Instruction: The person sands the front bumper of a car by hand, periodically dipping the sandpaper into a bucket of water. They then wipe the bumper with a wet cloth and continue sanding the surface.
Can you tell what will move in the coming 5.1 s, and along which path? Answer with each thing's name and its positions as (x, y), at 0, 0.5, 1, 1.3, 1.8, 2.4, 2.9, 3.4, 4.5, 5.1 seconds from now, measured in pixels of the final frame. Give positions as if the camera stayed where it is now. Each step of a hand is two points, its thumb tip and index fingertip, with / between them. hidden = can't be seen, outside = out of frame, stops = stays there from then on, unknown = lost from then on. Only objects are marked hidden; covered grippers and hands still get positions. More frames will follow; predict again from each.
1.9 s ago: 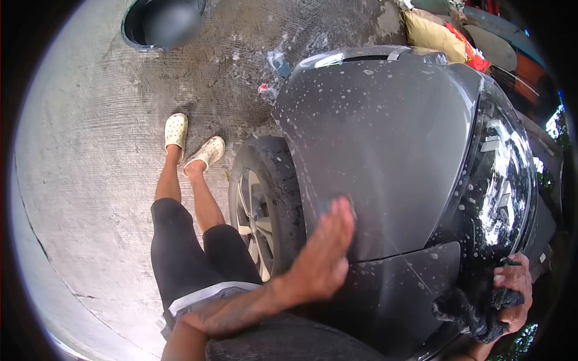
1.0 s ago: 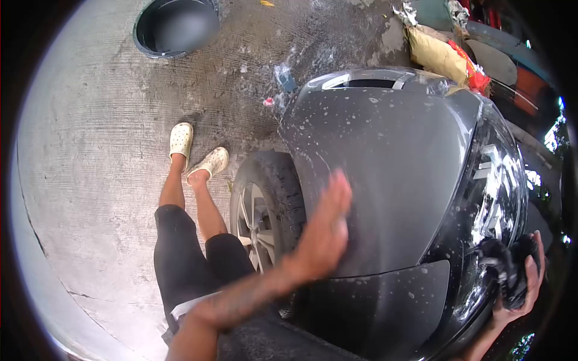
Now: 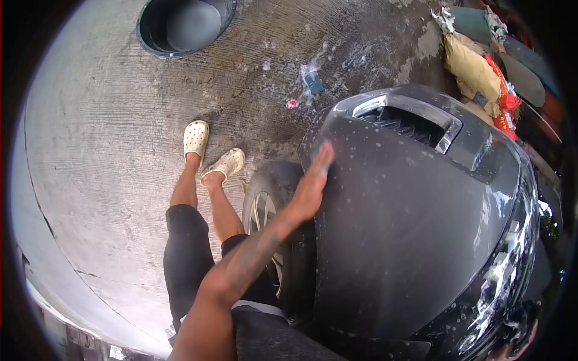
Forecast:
small blue-gray sandpaper: (323, 169) (330, 132) (356, 211) (364, 213) (359, 135) (379, 176) (369, 167) (394, 157) (448, 207) (414, 236)
dark wet cloth: (518, 329) (523, 324) (522, 324) (523, 320) (525, 317) (510, 331) (515, 327) (519, 325) (518, 330) (514, 326)
left hand: (325, 160)/(330, 136) (331, 137)/(338, 116) (358, 201)/(360, 165) (365, 205)/(373, 168) (371, 154)/(363, 123) (386, 186)/(394, 151) (370, 159)/(373, 130) (397, 181)/(408, 145) (446, 237)/(468, 193) (409, 262)/(431, 219)

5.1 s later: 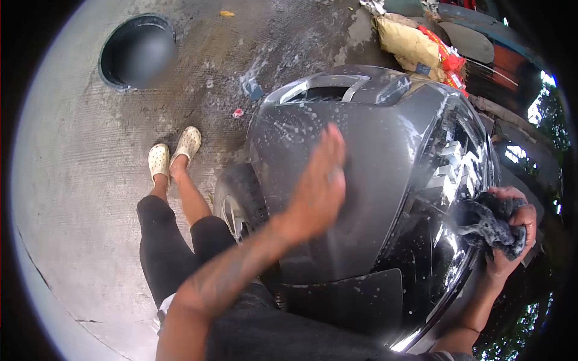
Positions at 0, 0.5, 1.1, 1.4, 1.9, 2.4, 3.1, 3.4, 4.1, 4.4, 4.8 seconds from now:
small blue-gray sandpaper: (334, 170) (333, 268) (318, 209) (345, 214) (332, 279) (327, 277) (337, 257) (319, 253) (300, 236) (285, 185) (277, 187)
dark wet cloth: (490, 223) (486, 230) (484, 232) (481, 228) (471, 234) (467, 236) (464, 233) (464, 236) stops
left hand: (340, 194)/(344, 151) (333, 247)/(336, 209) (322, 221)/(323, 181) (349, 238)/(356, 191) (335, 293)/(346, 251) (332, 294)/(340, 252) (335, 264)/(339, 223) (319, 247)/(321, 206) (302, 224)/(304, 186) (288, 181)/(287, 153) (279, 186)/(278, 157)
right hand: (492, 235)/(510, 221) (489, 240)/(509, 224) (477, 240)/(506, 229) (476, 236)/(501, 228) (465, 234)/(482, 232) (464, 236)/(483, 233) (462, 233)/(485, 229) (464, 234)/(485, 232) (466, 238)/(491, 233) stops

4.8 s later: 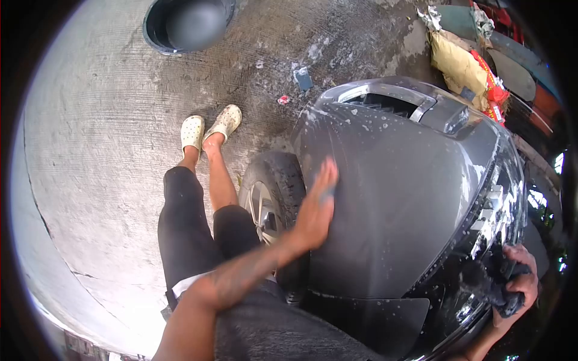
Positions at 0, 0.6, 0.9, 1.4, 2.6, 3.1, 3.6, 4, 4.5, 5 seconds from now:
small blue-gray sandpaper: (327, 190) (319, 113) (341, 144) (378, 160) (422, 235) (396, 137) (425, 168) (443, 179) (408, 224) (429, 226)
dark wet cloth: (494, 282) (500, 281) (500, 282) (515, 271) (512, 290) (515, 288) (516, 286) (515, 285) stops
left hand: (329, 190)/(333, 160) (326, 124)/(327, 105) (345, 145)/(353, 121) (385, 173)/(386, 135) (419, 237)/(437, 197) (411, 151)/(399, 114) (426, 186)/(440, 145) (441, 213)/(458, 169) (421, 225)/(438, 184) (430, 218)/(438, 172)
right hand: (495, 283)/(511, 285) (513, 286)/(517, 281) (510, 283)/(518, 273) (517, 286)/(519, 282) (508, 293)/(513, 297) (509, 290)/(514, 293) (511, 289)/(517, 292) (512, 289)/(517, 290) (513, 286)/(517, 286) (512, 285)/(517, 285)

